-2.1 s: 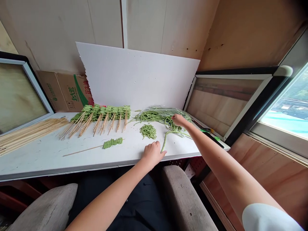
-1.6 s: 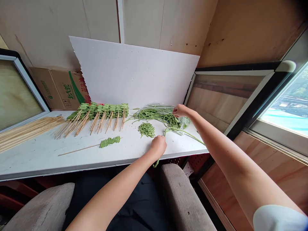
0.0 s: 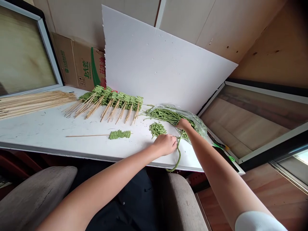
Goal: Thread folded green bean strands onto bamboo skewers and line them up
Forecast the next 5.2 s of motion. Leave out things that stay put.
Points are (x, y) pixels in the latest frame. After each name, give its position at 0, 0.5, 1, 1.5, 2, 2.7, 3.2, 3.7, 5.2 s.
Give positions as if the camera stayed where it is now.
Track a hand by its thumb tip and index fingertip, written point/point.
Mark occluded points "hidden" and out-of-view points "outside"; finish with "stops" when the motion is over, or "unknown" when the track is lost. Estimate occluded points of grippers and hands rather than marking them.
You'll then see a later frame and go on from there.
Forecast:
thin green bean strand: hidden (183, 101) (124, 123) (121, 129) (124, 139) (120, 139) (113, 140) (117, 136) (123, 143)
left hand: (176, 143)/(173, 145) (150, 128)/(152, 129) (127, 121)/(130, 124) (109, 122)/(113, 124) (131, 136)/(131, 139) (129, 136)/(132, 134) (124, 137)/(127, 142) (127, 135)/(130, 123) (131, 140)/(132, 140)

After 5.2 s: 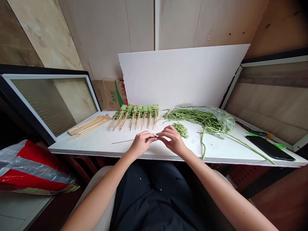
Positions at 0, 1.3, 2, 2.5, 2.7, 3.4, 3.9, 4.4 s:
bamboo skewer with green bean pieces: (147, 140) (147, 140) (145, 130) (151, 129) (151, 130) stops
thin green bean strand: (152, 137) (118, 137) (114, 136) stops
short green bean piece: hidden (166, 131) (171, 125) (171, 124) (170, 124) (170, 126) stops
left hand: (156, 138)/(157, 138) (127, 133)/(126, 128) (137, 132)/(139, 133) (141, 131)/(142, 132) stops
right hand: (159, 137)/(155, 137) (167, 130)/(165, 131) (171, 125)/(170, 126) (173, 124)/(170, 124) (172, 124)/(169, 124) (171, 126)/(168, 125) (171, 126)/(169, 126) (169, 127)/(168, 127)

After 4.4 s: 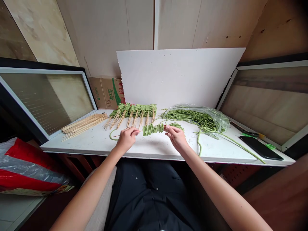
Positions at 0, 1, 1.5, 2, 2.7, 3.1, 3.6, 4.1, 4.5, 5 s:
bamboo skewer with green bean pieces: (147, 130) (147, 129) (146, 133) (149, 137) (155, 141) stops
thin green bean strand: (110, 135) (110, 135) (110, 135) (110, 135) (117, 139) (131, 134) (143, 138) (139, 138) (143, 136) (153, 140)
short green bean piece: hidden hidden hidden hidden hidden hidden hidden (161, 134) (172, 140) (173, 140)
left hand: (136, 131)/(139, 133) (137, 131)/(139, 132) (136, 134)/(138, 136) (140, 137)/(141, 139) (122, 140)/(120, 138) (132, 134)/(132, 136) (149, 140)/(151, 141) (147, 137)/(149, 139) (145, 136)/(151, 134) (153, 141)/(156, 132)
right hand: (166, 126)/(166, 127) (164, 129)/(164, 125) (177, 126)/(177, 126) (178, 122)/(176, 122) (182, 120)/(177, 118) (160, 130)/(159, 127) (151, 139)/(148, 139) (158, 134)/(159, 135) (172, 141)/(172, 141) (154, 142)/(153, 140)

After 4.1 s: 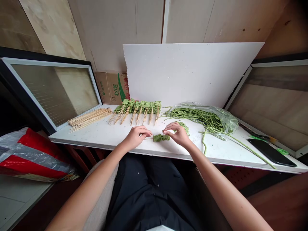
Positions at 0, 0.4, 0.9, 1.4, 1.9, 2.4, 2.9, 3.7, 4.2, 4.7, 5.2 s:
thin green bean strand: (144, 134) (148, 133) (156, 137) (157, 136) (148, 140) (149, 140) (158, 137) (157, 137) (154, 137) (156, 140) (154, 137)
short green bean piece: (165, 132) (176, 138) (177, 139) stops
short green bean piece: hidden hidden hidden hidden hidden hidden hidden hidden (175, 129) (177, 137) (175, 144)
left hand: (151, 134)/(153, 136) (149, 133)/(154, 132) (157, 138)/(160, 130) (156, 136)/(158, 139) (154, 132)/(155, 133) (155, 134)/(156, 129) (162, 143)/(160, 128) (158, 138)/(159, 142) (157, 135)/(157, 136) (161, 142)/(159, 142) (159, 141)/(159, 132)
right hand: (162, 132)/(163, 133) (176, 140)/(176, 139) (158, 139)/(157, 137) (158, 135)/(157, 138) (170, 127)/(170, 128) (175, 135)/(180, 139) (158, 139)/(157, 137) (159, 136)/(159, 138) (172, 130)/(173, 130) (176, 132)/(179, 138) (169, 129)/(169, 135)

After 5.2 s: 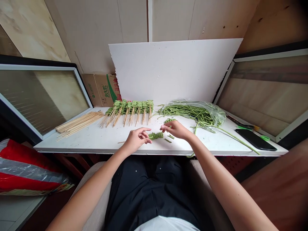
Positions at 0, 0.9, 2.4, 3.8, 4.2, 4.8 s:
thin green bean strand: (144, 136) (146, 136) (149, 129) (147, 135) (146, 134) (149, 129)
left hand: (152, 140)/(151, 131) (151, 136)/(151, 140) (150, 130)/(148, 129) (151, 132)/(151, 135) (150, 130)/(148, 133) (150, 129)/(152, 128)
right hand: (160, 127)/(161, 133) (153, 133)/(149, 136) (152, 132)/(150, 130) (175, 121)/(175, 124) (170, 115)/(169, 121) (150, 132)/(149, 131)

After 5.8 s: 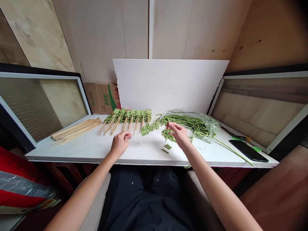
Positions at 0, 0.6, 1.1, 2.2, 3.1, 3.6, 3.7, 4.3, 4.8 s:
short green bean piece: (169, 146) (169, 146) (169, 146) (169, 146) (169, 146) (169, 146) (169, 146) (168, 145) (166, 129)

